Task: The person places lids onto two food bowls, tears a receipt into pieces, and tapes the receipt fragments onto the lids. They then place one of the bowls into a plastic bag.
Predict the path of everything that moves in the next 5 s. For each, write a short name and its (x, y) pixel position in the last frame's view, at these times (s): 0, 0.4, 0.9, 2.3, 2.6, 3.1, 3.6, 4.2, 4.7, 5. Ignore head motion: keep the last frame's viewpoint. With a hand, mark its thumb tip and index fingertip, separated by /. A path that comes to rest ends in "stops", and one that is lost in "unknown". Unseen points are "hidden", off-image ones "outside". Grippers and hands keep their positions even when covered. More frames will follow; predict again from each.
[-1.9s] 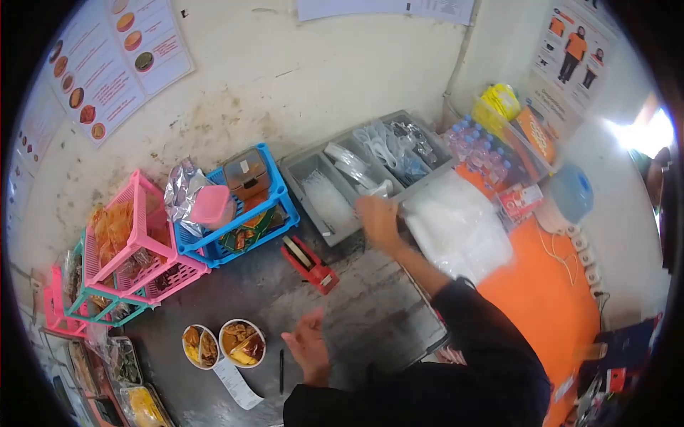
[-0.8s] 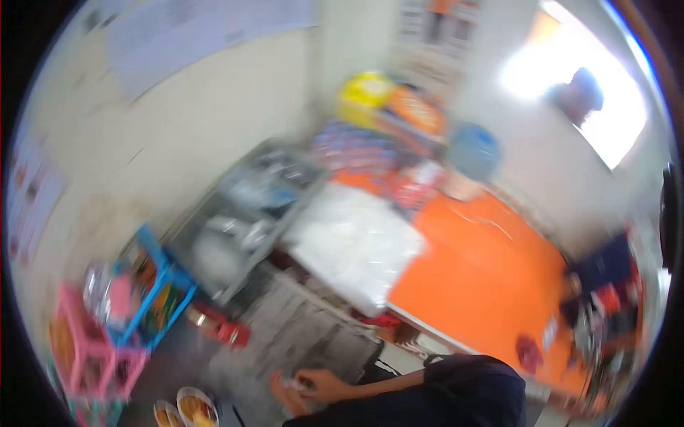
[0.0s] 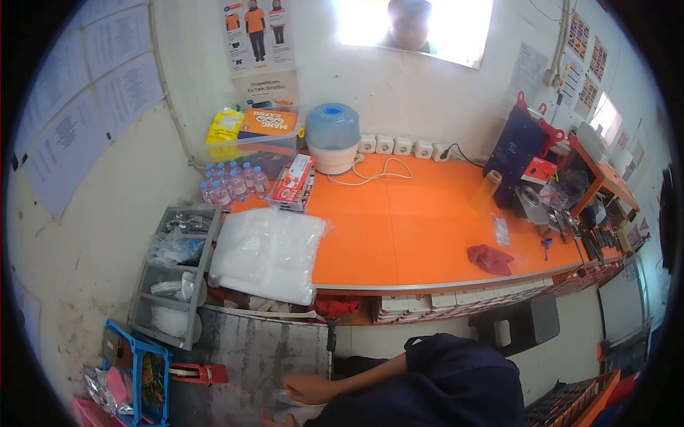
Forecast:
clear round plastic lid: (298, 406) (267, 329) (276, 285) (287, 394) (287, 399) (271, 404) (288, 404) (263, 379) outside outside
clear round plastic lid: (298, 406) (263, 329) (272, 283) (270, 401) (269, 407) (260, 410) (278, 410) (291, 418) outside outside
clear round plastic lid: hidden (263, 329) (272, 283) (270, 400) (269, 406) (260, 409) (278, 409) (291, 418) outside outside
stack of clear plastic lids: (296, 411) (240, 392) (160, 282) (161, 289) stops
left hand: (284, 404)/(273, 399) (224, 407)/(197, 388) (151, 267)/(134, 267) (254, 408)/(250, 379) (254, 413)/(252, 385) (276, 410)/(241, 405) (293, 422)/(259, 413) outside outside outside
right hand: (288, 398)/(288, 393) (271, 327)/(268, 313) (280, 271)/(280, 261) (284, 409)/(287, 411) (286, 417)/(288, 419) (288, 417)/(292, 410) (298, 419)/(304, 417) (269, 364)/(278, 370) outside/(269, 426) outside

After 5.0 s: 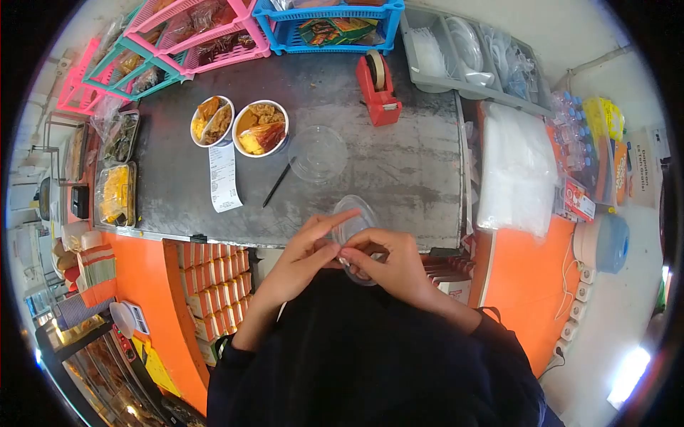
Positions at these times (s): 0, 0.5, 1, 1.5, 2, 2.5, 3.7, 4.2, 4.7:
clear round plastic lid: (358, 237) (382, 249) (393, 228) (385, 233) (384, 243) (373, 223) (374, 225) (384, 236) (351, 228)
clear round plastic lid: (358, 237) (383, 249) (394, 228) (386, 233) (386, 243) (374, 223) (375, 225) (386, 236) (352, 228)
left hand: (340, 243)/(352, 213) (376, 267)/(398, 231) (391, 266)/(411, 223) (376, 262)/(396, 234) (352, 258)/(339, 213) (360, 263)/(357, 242) (354, 253)/(357, 232) (353, 263)/(361, 244) (352, 257)/(352, 254)
right hand: (346, 259)/(348, 250) (384, 281)/(377, 274) (388, 267)/(394, 265) (381, 268)/(387, 273) (389, 258)/(398, 266) (362, 273)/(370, 265) (356, 265)/(366, 264) (363, 272)/(376, 272) (360, 264)/(360, 242)

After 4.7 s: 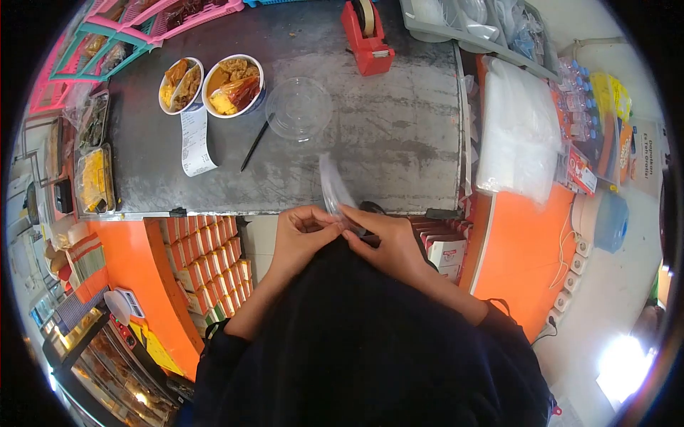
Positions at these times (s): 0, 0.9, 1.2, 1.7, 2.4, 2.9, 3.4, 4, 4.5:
paper food bowl with egg and red sauce: (234, 86) (234, 86) (234, 86) (234, 86) (228, 91) (238, 90) (247, 93) (231, 93) (239, 97)
clear round plastic lid: (337, 192) (365, 104) (344, 125) (349, 134) (230, 89) (240, 90) (249, 93) (234, 92) (241, 97)
clear round plastic lid: (339, 192) (480, 70) hidden hidden hidden hidden hidden hidden hidden
left hand: (340, 226)/(339, 222) (350, 116)/(347, 105) (326, 152)/(305, 146) (327, 157)/(311, 143) (190, 106)/(210, 91) (215, 82)/(212, 84) (222, 73)/(229, 80) (205, 85)/(213, 83) (246, 78)/(219, 68)
right hand: (348, 235)/(349, 209) (493, 62)/(492, 55) outside (360, 121)/(369, 110) (237, 75)/(261, 64) (252, 73)/(272, 77) (250, 60)/(265, 69) (234, 66)/(240, 49) (242, 63)/(246, 66)

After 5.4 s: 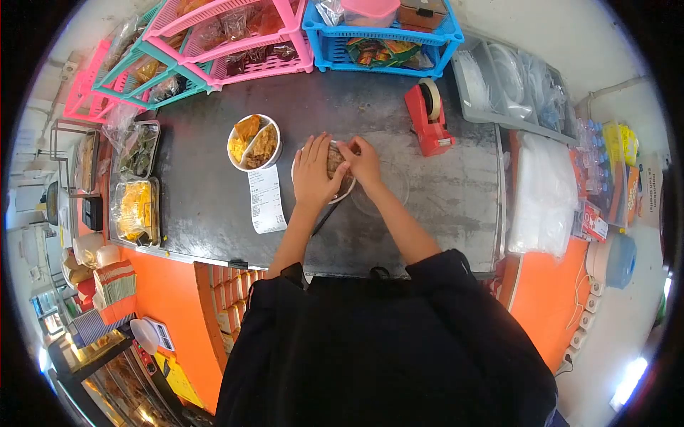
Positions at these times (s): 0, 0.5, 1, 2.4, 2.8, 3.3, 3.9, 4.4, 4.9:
paper food bowl with egg and red sauce: (324, 172) (323, 173) (324, 167) (325, 147) stops
clear round plastic lid: (324, 171) (323, 171) (324, 166) (326, 147) stops
strip of clear tape: hidden hidden hidden hidden (440, 163) (439, 171) (356, 155) stops
left hand: (345, 161)/(329, 137) (349, 162)/(333, 134) (353, 149)/(329, 136) (351, 167)/(318, 124) (349, 163)/(317, 118) (351, 161)/(317, 122) (348, 165)/(340, 128) (344, 173)/(345, 157) (345, 171)/(340, 158)
right hand: (342, 140)/(350, 150) (360, 157)/(366, 149) (372, 189)/(379, 165) (450, 131)/(444, 136) (444, 174)/(441, 169) (439, 171)/(438, 172) (354, 154)/(358, 163) (355, 153)/(359, 161) (356, 153)/(358, 151)

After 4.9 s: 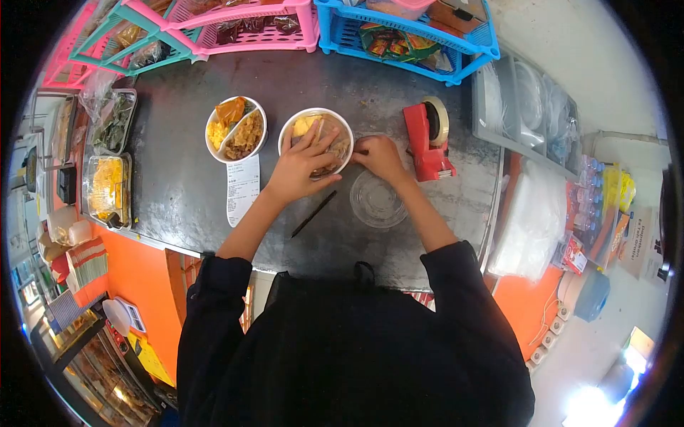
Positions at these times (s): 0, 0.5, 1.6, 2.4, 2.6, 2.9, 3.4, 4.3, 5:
paper food bowl with white divider: (235, 129) (235, 129) (235, 129) (243, 145) (241, 148) (234, 155) (236, 155) (234, 157) (253, 142)
clear round plastic lid: (379, 197) (379, 197) (276, 117) (243, 142) (242, 143) (233, 152) (233, 153) (227, 155) (248, 141)
left hand: (337, 178)/(332, 163) (336, 177)/(342, 157) (189, 165)/(191, 151) (220, 127)/(227, 122) (220, 124)/(225, 117) (210, 129)/(217, 123) (211, 126)/(215, 125) (227, 165)/(220, 130) (217, 156)/(212, 144)
right hand: (351, 155)/(353, 152) (352, 155)/(359, 144) (261, 125)/(291, 99) (229, 134)/(261, 123) (239, 131)/(263, 123) (240, 145)/(255, 139) (253, 141)/(260, 140) (261, 147)/(258, 153) (253, 178)/(266, 173)

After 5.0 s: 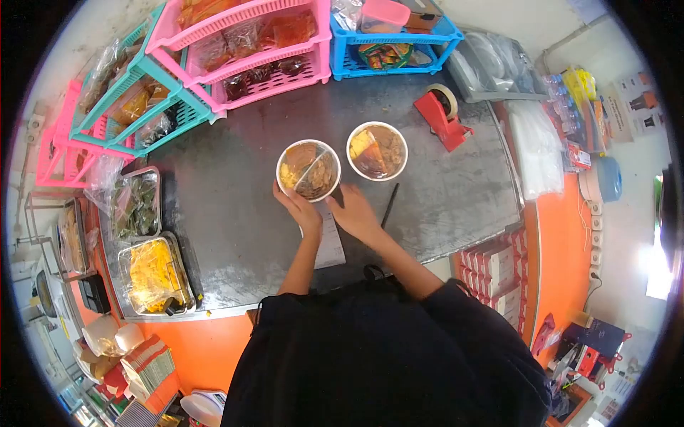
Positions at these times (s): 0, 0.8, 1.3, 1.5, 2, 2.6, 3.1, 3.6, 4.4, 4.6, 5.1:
paper food bowl with egg and red sauce: (377, 152) (333, 149) (313, 158) stops
paper food bowl with white divider: (309, 171) (301, 168) (323, 174) stops
clear round plastic lid: (377, 151) (333, 147) (312, 155) stops
clear plastic bag: hidden hidden (562, 152) (550, 147) (541, 148) (572, 115) (531, 276) (517, 228) (541, 225) (540, 217) (498, 213)
left hand: (289, 188)/(274, 182) (323, 178)/(311, 163) (347, 177)/(301, 165) (397, 180)/(366, 169) (451, 243)/(444, 235) (454, 249)/(452, 238) (507, 277)/(511, 249) (473, 284)/(471, 216) (495, 232)/(480, 223) (463, 244)/(453, 224) (463, 221)/(452, 212)
right hand: (335, 193)/(340, 187) (360, 127)/(356, 129) (511, 158)/(512, 151) (551, 145)/(549, 140) (543, 141)/(543, 137) (594, 98)/(601, 92) (530, 243)/(511, 220) (530, 171)/(516, 147) (542, 167)/(542, 173) (555, 164)/(554, 167) (490, 172)/(489, 169)

